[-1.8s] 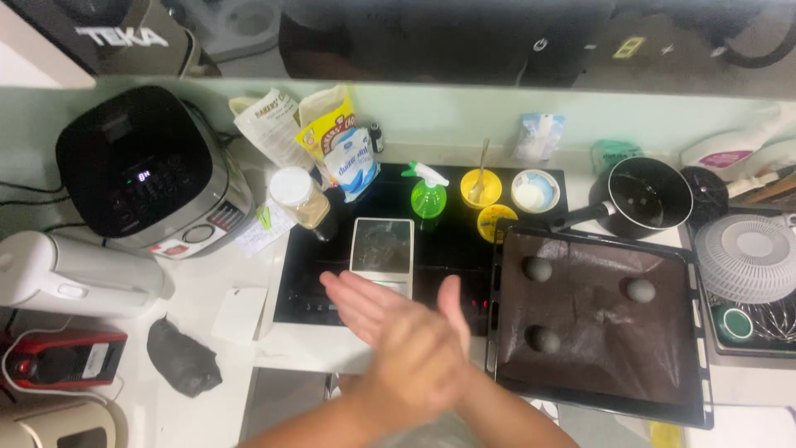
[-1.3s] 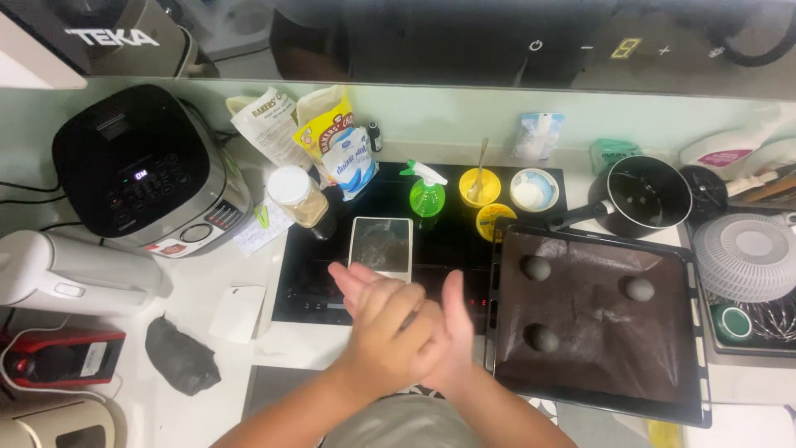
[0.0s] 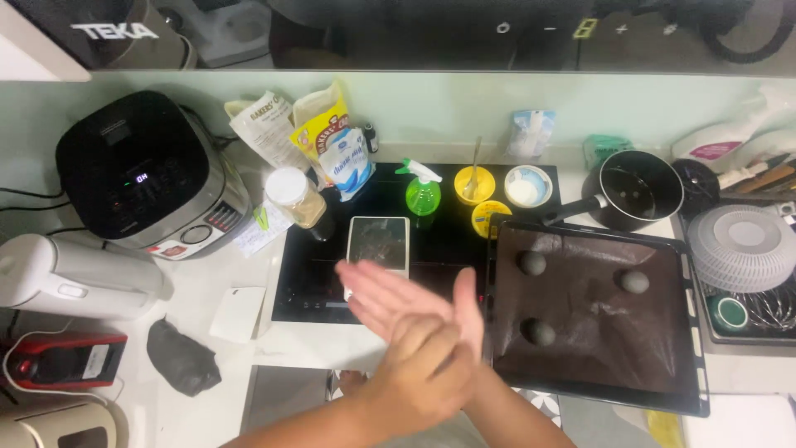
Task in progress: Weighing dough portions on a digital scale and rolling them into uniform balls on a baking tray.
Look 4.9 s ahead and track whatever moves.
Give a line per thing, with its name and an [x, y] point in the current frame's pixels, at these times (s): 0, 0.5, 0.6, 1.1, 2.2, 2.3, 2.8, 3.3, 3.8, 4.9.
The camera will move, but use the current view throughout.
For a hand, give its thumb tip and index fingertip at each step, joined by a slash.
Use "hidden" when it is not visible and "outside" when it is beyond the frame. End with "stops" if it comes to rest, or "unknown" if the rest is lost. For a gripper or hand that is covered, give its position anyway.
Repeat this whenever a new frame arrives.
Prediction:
dark gray dough ball: hidden hidden hidden hidden [658, 356] [660, 346] [654, 345] [648, 343] stops
dark gray dough ball: [532, 263] [532, 263] [532, 263] [532, 263] [532, 263] [532, 263] [532, 263] [535, 262] [519, 247] hidden
left hand: [459, 371]/[457, 351] [535, 364]/[540, 341] [564, 365]/[565, 346] [681, 376]/[687, 356] [670, 362]/[670, 348] [672, 362]/[673, 344] [661, 354]/[677, 345] [571, 285]/[577, 250] [543, 258]/[547, 248] [620, 352]/[627, 321]
right hand: [480, 262]/[361, 265] [566, 272]/[447, 260] [602, 271]/[483, 255] [697, 286]/[583, 265] [712, 354]/[678, 351] [721, 367]/[725, 374] [687, 375]/[704, 389] [651, 339]/[651, 328] [564, 312]/[557, 281] [641, 259]/[535, 250]

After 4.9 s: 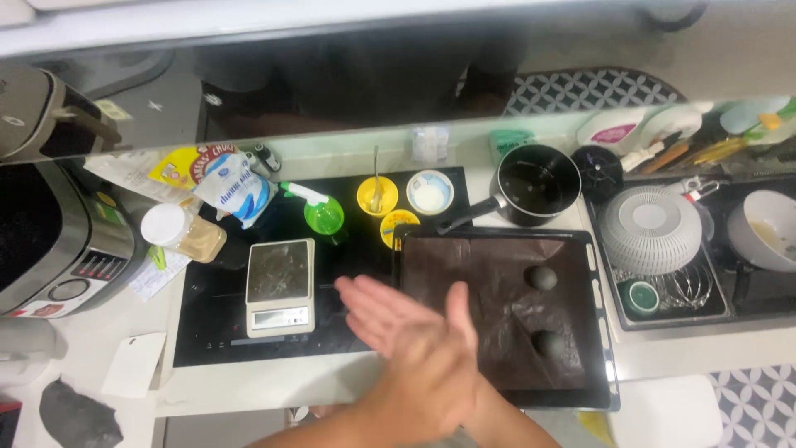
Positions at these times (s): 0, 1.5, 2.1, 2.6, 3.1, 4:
left hand: [457, 382]/[459, 350] [477, 393]/[470, 376] [481, 373]/[475, 360] [492, 375]/[490, 354] [490, 372]/[488, 348] [479, 353]/[452, 290]
right hand: [466, 282]/[365, 282] [498, 282]/[389, 276] [505, 281]/[394, 276] [504, 278]/[392, 276] [493, 275]/[382, 277] [507, 264]/[419, 257]

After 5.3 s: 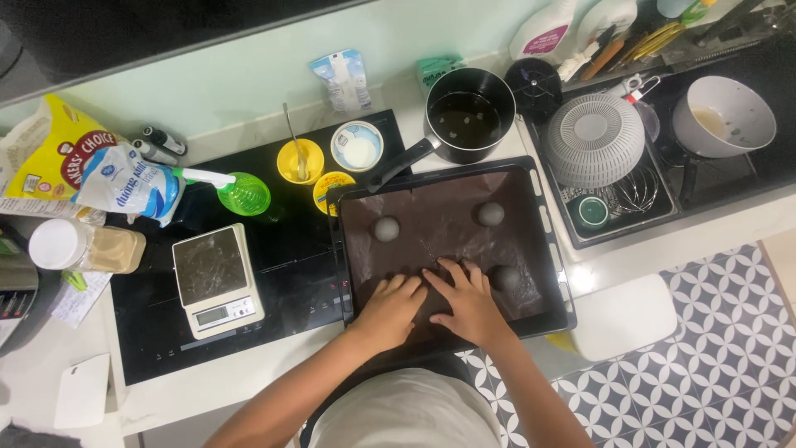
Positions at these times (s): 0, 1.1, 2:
left hand: [410, 324]/[423, 291] [411, 326]/[421, 270] [218, 350]/[212, 342]
right hand: [434, 319]/[425, 273] [501, 292]/[501, 258] [371, 288]/[372, 261]

